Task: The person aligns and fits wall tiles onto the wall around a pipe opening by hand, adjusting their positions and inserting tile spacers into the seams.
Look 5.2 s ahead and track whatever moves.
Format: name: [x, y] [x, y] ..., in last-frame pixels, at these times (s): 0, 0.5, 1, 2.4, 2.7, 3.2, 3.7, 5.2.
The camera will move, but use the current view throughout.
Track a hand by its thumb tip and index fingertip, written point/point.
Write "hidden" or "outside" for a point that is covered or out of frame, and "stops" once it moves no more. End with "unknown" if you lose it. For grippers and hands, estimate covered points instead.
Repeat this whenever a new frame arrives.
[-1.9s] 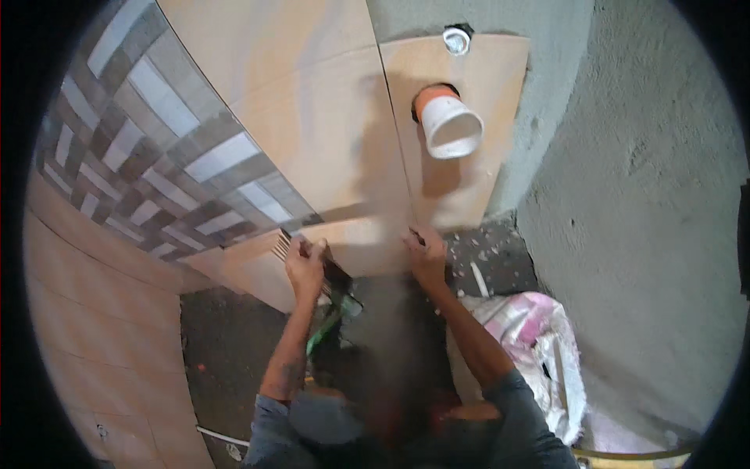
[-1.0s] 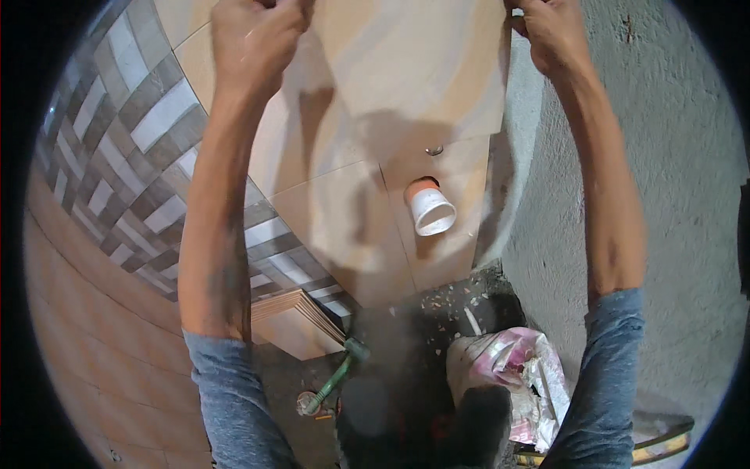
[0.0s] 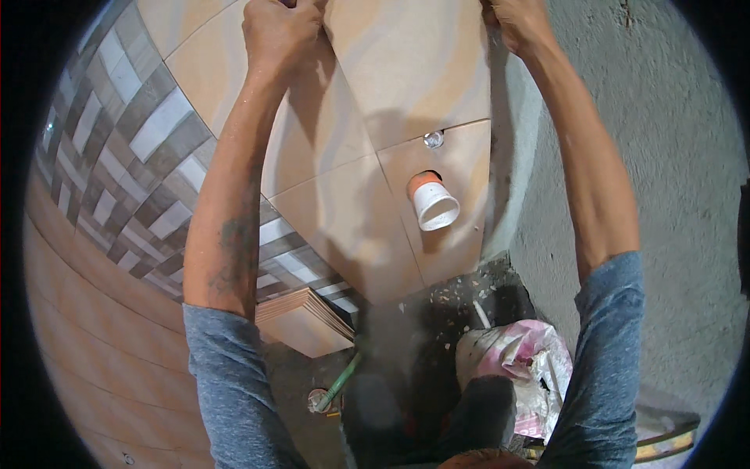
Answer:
beige wall tile with wavy pattern: [414, 59] [416, 64] [411, 57] [406, 42] [407, 43] [416, 40] [427, 32] [492, 43]
left hand: outside outside outside [322, 14]/outside [327, 3]/outside outside [338, 104]/[325, 99] [430, 165]/[417, 145]
right hand: outside outside outside outside outside outside outside [605, 16]/[598, 15]

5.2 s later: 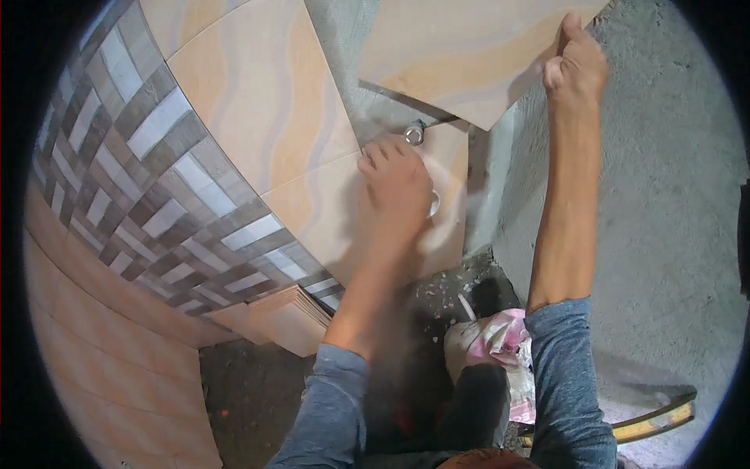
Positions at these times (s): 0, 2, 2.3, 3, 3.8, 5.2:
beige wall tile with wavy pattern: [469, 47] [448, 60] [420, 52] [401, 56] [401, 68] [397, 44]
right hand: [576, 17]/[570, 16] [511, 14]/[515, 23] [485, 9]/[487, 7] outside outside [454, 43]/[465, 30]

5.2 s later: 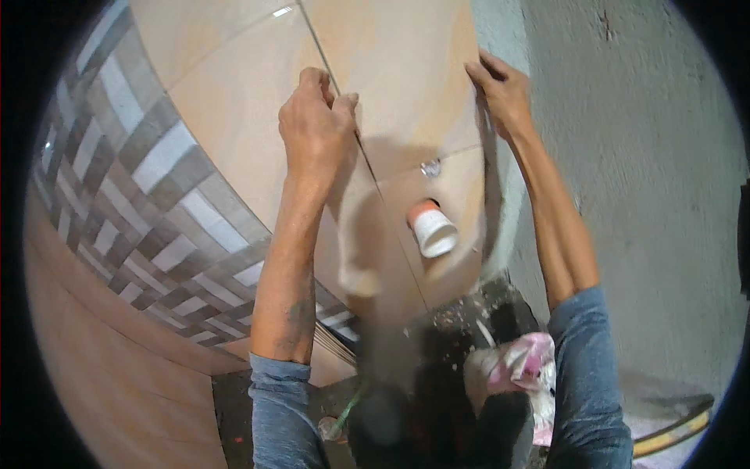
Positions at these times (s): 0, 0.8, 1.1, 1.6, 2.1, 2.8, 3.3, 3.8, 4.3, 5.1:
beige wall tile with wavy pattern: [408, 70] [405, 81] [402, 89] [405, 103] [400, 80] [405, 93] [407, 103] [403, 80] [401, 76] [397, 78]
left hand: [340, 88]/[324, 79] [292, 14]/[288, 3] [294, 12]/outside [273, 11]/[271, 0] [301, 14]/[296, 5] [290, 13]/[286, 2] [291, 11]/outside [296, 9]/[290, 4] [310, 31]/[308, 9] [320, 52]/[266, 15]
right hand: [465, 66]/[474, 52] [484, 141]/[488, 136] [479, 151]/[482, 146] [482, 150]/[484, 144] [481, 152]/[484, 148] [531, 379]/[508, 376] [608, 412]/[570, 406] [484, 150]/[490, 132] outside outside

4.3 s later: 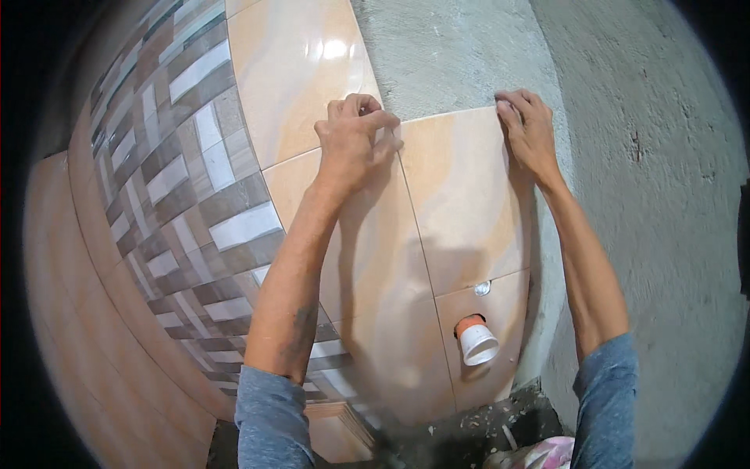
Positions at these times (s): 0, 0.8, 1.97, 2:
left hand: [394, 147]/[393, 125] [402, 171]/[359, 127] outside outside
right hand: [500, 109]/[501, 96] [506, 117]/[499, 104] [502, 141]/[502, 127] [502, 142]/[501, 128]

